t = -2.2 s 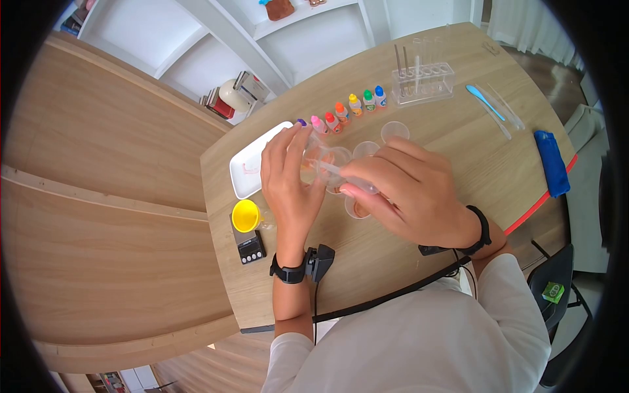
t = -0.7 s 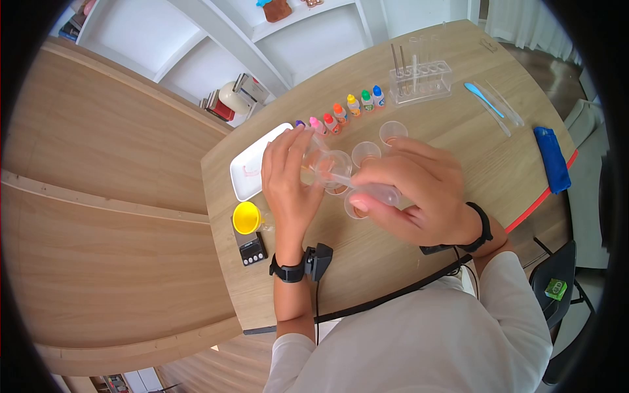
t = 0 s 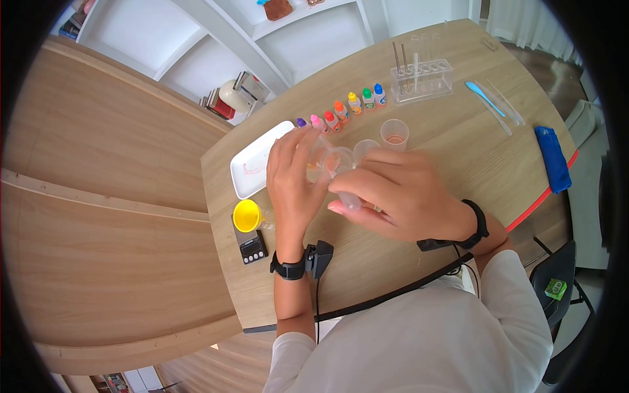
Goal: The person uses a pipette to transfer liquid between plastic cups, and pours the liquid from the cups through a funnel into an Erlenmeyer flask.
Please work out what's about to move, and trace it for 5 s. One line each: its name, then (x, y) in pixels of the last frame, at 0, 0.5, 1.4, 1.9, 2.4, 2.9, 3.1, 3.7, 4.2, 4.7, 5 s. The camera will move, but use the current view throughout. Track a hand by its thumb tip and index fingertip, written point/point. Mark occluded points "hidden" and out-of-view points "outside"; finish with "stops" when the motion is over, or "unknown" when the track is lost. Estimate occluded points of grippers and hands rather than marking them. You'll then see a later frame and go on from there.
clear plastic pipette: (344, 195) (353, 189) (392, 196) (369, 208) (344, 195) (365, 170) (350, 159) (326, 172) (341, 147) stops
clear Erlenmeyer flask: (322, 157) (327, 160) (313, 155) (317, 154) (333, 160) (303, 150) (292, 150) (271, 155) (265, 157) (259, 159) (259, 159)
left hand: (331, 163)/(319, 131) (334, 167)/(326, 132) (327, 159)/(301, 128) (318, 163)/(306, 129) (342, 169)/(331, 137) (324, 158)/(297, 132) (318, 155)/(286, 131) (303, 150)/(268, 133) unknown
right hand: (340, 199)/(342, 187) (348, 191)/(349, 181) (383, 208)/(396, 194) (362, 214)/(366, 204) (337, 198)/(338, 192) (351, 174)/(355, 169) (343, 167)/(343, 160) (324, 180)/(323, 170) (335, 153)/(343, 148) (335, 155)/(343, 151) (337, 146)/(347, 144)

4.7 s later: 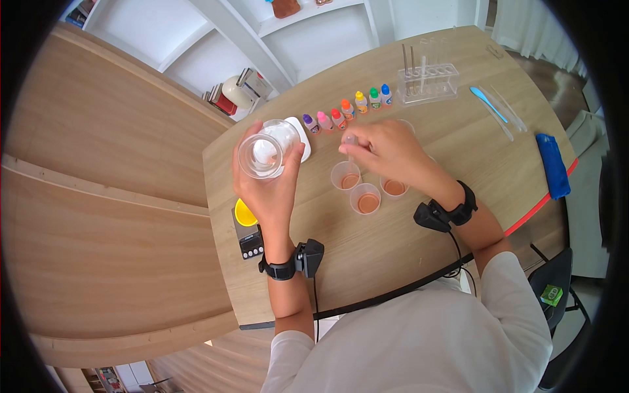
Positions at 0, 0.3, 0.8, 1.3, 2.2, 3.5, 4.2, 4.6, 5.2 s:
clear plastic pipette: (351, 145) (352, 144) (352, 145) (393, 98) (389, 128) (367, 149) (363, 151) (365, 150) (372, 148)
clear Erlenmeyer flask: (267, 150) (268, 150) (269, 151) (286, 153) (293, 153) (306, 154) (310, 149) (309, 148) (302, 145)
right hand: (343, 151)/(351, 147) (345, 142)/(356, 141) (345, 140)/(361, 140) (409, 84)/(405, 83) (402, 134)/(406, 117) (366, 155)/(374, 142) (360, 158)/(366, 148) (360, 155)/(368, 142) (368, 153)/(375, 143)

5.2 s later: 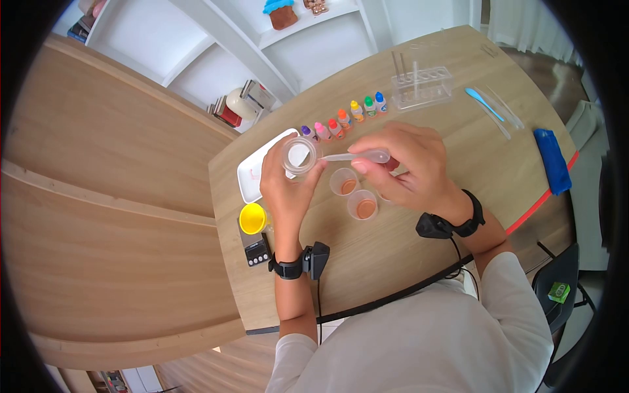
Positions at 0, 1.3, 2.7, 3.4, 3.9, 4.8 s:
clear plastic pipette: (355, 156) (375, 165) (405, 119) (404, 133) (321, 186) (409, 157)
clear Erlenmeyer flask: (300, 155) (301, 215) (305, 210) (305, 210) (305, 210) (292, 189)
left hand: (322, 163)/(296, 138) (323, 230)/(294, 216) (564, 176)/(564, 173) (404, 282)/(403, 279) (296, 238)/(291, 234) (303, 200)/(286, 181)
right hand: (352, 160)/(357, 151) (376, 145)/(375, 143) (386, 153)/(382, 151) (427, 110)/(419, 112) (336, 159)/(335, 154) (429, 149)/(417, 134)

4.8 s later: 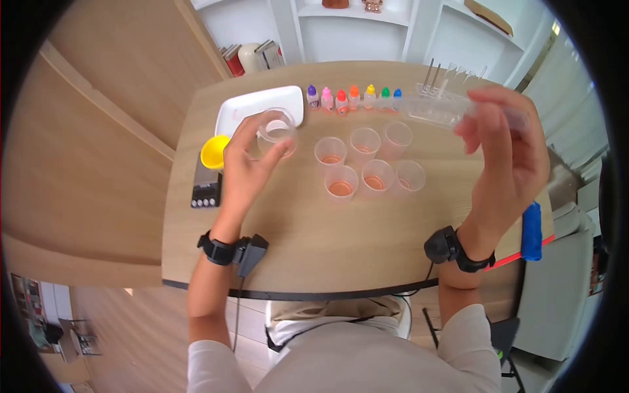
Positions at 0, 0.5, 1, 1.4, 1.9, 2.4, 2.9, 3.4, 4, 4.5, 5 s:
clear plastic pipette: (457, 108) (377, 127) (366, 134) (381, 119) (407, 109) (397, 107) (421, 95) (363, 136) (402, 104) (362, 126) (374, 121)
clear Erlenmeyer flask: (276, 136) (327, 138) (329, 141) (333, 137) (303, 125) (300, 123) (311, 126) (335, 143) (304, 121) (297, 114) (305, 120)
left hand: (288, 144)/(279, 117) (342, 140)/(346, 109) (346, 145)/(351, 115) (342, 143)/(342, 115) (320, 128)/(310, 106) (317, 124)/(306, 100) (317, 132)/(317, 104) (330, 146)/(346, 115) (311, 129)/(308, 101) (309, 122)/(299, 96) (310, 127)/(307, 100)
right hand: (485, 102)/(469, 92) (379, 134)/(387, 119) (362, 133)/(367, 124) (377, 121)/(381, 111) (411, 92)/(419, 100) (397, 96)/(408, 106) (441, 93)/(439, 93) (354, 131)/(359, 126) (419, 99)/(417, 97) (364, 111)/(380, 122) (385, 108)/(394, 117)

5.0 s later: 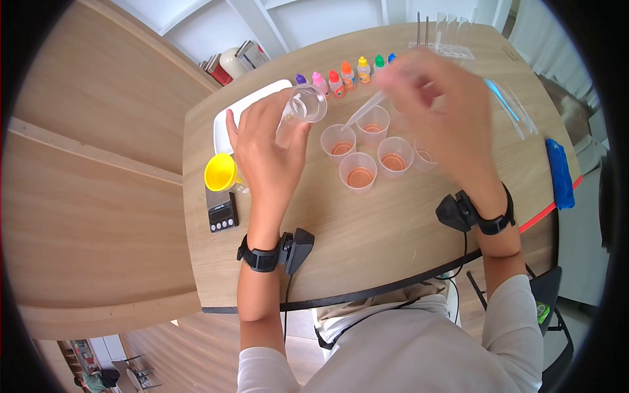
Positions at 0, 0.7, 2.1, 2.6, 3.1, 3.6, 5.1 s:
clear plastic pipette: (374, 101) (370, 123) (379, 139) (417, 119) (374, 143) (420, 96) (459, 81)
clear Erlenmeyer flask: (300, 114) (339, 136) (294, 116) (317, 126) (337, 147) (321, 125) (323, 125)
left hand: (306, 122)/(293, 95) (340, 131)/(338, 103) (308, 121)/(292, 94) (323, 124)/(320, 97) (342, 135)/(344, 107) (324, 129)/(321, 103) (324, 134)/(322, 102)
right hand: (383, 83)/(396, 91) (355, 122)/(368, 114) (377, 124)/(393, 122) (447, 110)/(448, 96) (361, 140)/(369, 129) (434, 87)/(433, 75) (482, 67)/(485, 68)

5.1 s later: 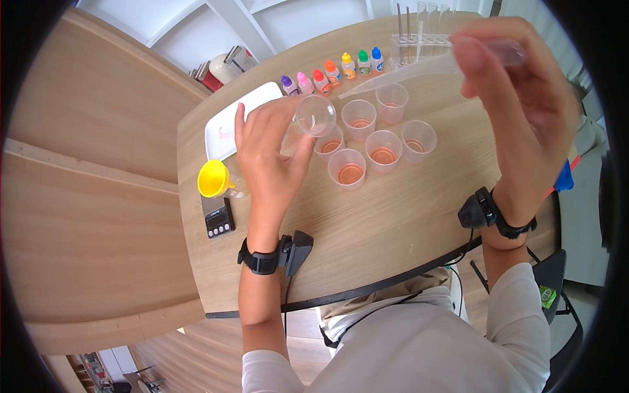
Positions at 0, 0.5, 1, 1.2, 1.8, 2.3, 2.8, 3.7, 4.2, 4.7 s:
clear plastic pipette: (432, 66) (354, 127) (351, 133) (350, 137) (347, 144) (346, 146) (345, 149) (344, 153) stops
clear Erlenmeyer flask: (307, 125) (326, 134) (323, 142) (322, 147) (320, 157) (319, 158) stops
left hand: (309, 133)/(304, 102) (328, 145)/(328, 106) (336, 147)/(335, 112) (340, 148)/(338, 113) (340, 150)/(339, 116) (339, 149)/(338, 117) stops
right hand: (455, 48)/(459, 49) (353, 135)/(358, 118) (345, 143)/(350, 125) (344, 146)/(346, 128) (340, 154)/(343, 136) (340, 156)/(342, 139) (338, 157)/(341, 141) (339, 161)/(344, 151) stops

